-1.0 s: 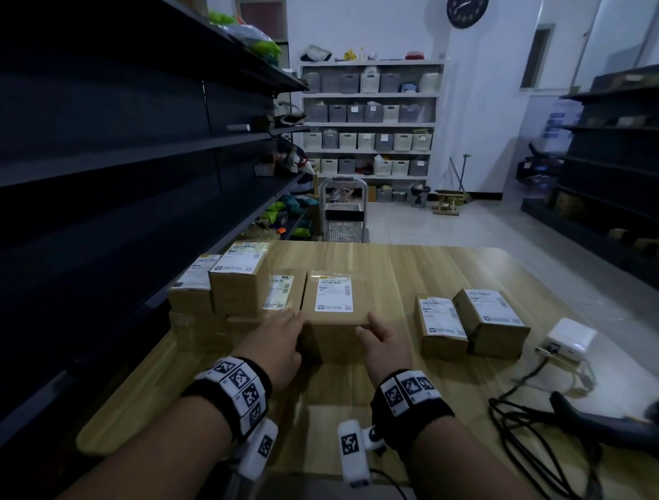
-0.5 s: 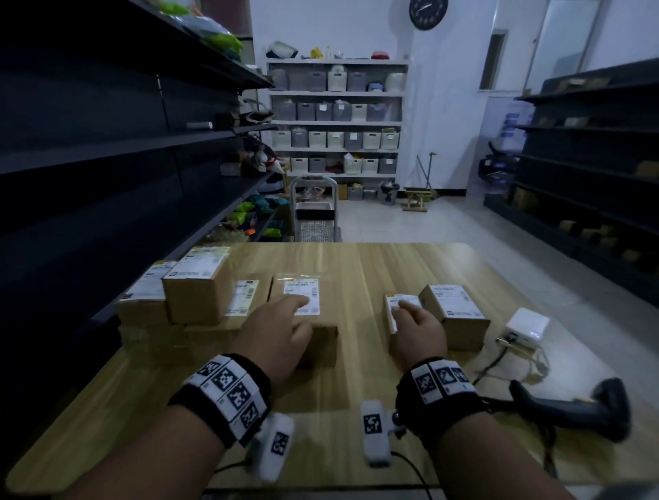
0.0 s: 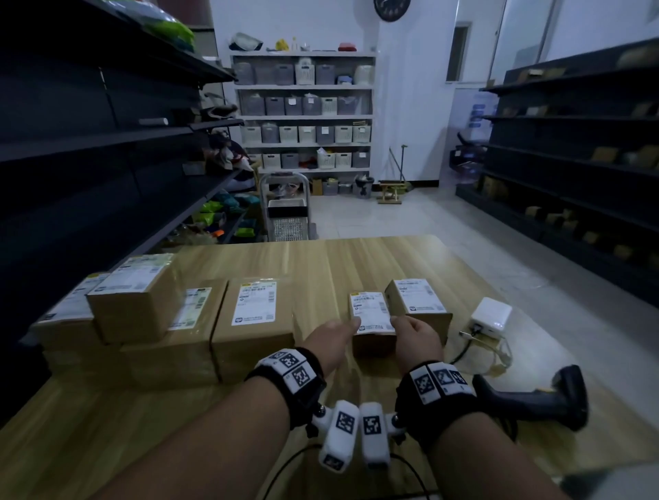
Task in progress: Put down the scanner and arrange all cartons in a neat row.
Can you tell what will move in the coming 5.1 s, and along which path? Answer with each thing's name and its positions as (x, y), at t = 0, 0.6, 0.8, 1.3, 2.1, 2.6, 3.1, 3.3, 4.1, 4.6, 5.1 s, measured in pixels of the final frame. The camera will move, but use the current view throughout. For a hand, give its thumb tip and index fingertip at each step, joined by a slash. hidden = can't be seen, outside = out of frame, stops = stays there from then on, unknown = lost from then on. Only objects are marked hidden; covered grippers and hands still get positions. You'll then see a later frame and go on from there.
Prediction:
small flat cardboard carton with white label: (372, 323) (312, 279) (244, 282) (196, 302) (194, 296) stops
taller cardboard carton with white label: (418, 306) (418, 306) (418, 306) (418, 306) (418, 306) (418, 306) (418, 308) (414, 306) (260, 282) (255, 287) (255, 287)
left hand: (357, 320)/(353, 334) (305, 284)/(315, 293) (231, 279)/(244, 291) (164, 328)/(164, 316) (116, 271)/(146, 273) (333, 285)/(338, 310) (399, 279)/(398, 307) (395, 282)/(406, 304) (210, 251)/(253, 289) (201, 279)/(210, 285) (313, 326)/(317, 330)
right hand: (395, 317)/(394, 320) (341, 285)/(339, 288) (270, 292)/(273, 286) (215, 308)/(213, 308) (254, 293)/(256, 285) (421, 277)/(419, 280) (450, 296)/(446, 298) (438, 300)/(438, 305) (279, 281)/(268, 285) (291, 278)/(288, 278) (479, 316)/(458, 310)

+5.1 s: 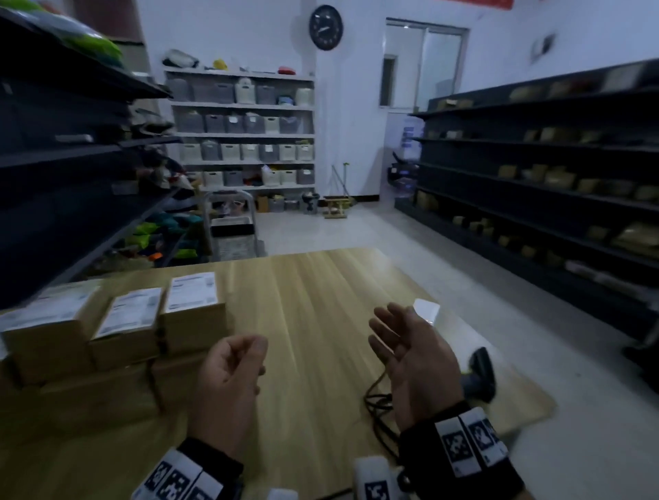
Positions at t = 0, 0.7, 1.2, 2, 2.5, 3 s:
black handheld barcode scanner: (477, 379) (477, 379) (462, 360) (330, 312) (330, 312) (323, 315)
left hand: (259, 340)/(263, 343) (434, 380)/(415, 351) (440, 399)/(433, 379) (337, 343)/(320, 341) (326, 346)/(323, 342) (320, 349)/(310, 340)
right hand: (405, 314)/(388, 311) (504, 375)/(490, 375) (480, 376)/(470, 367) (359, 296)/(338, 312) (369, 299)/(344, 312) (361, 299)/(337, 315)

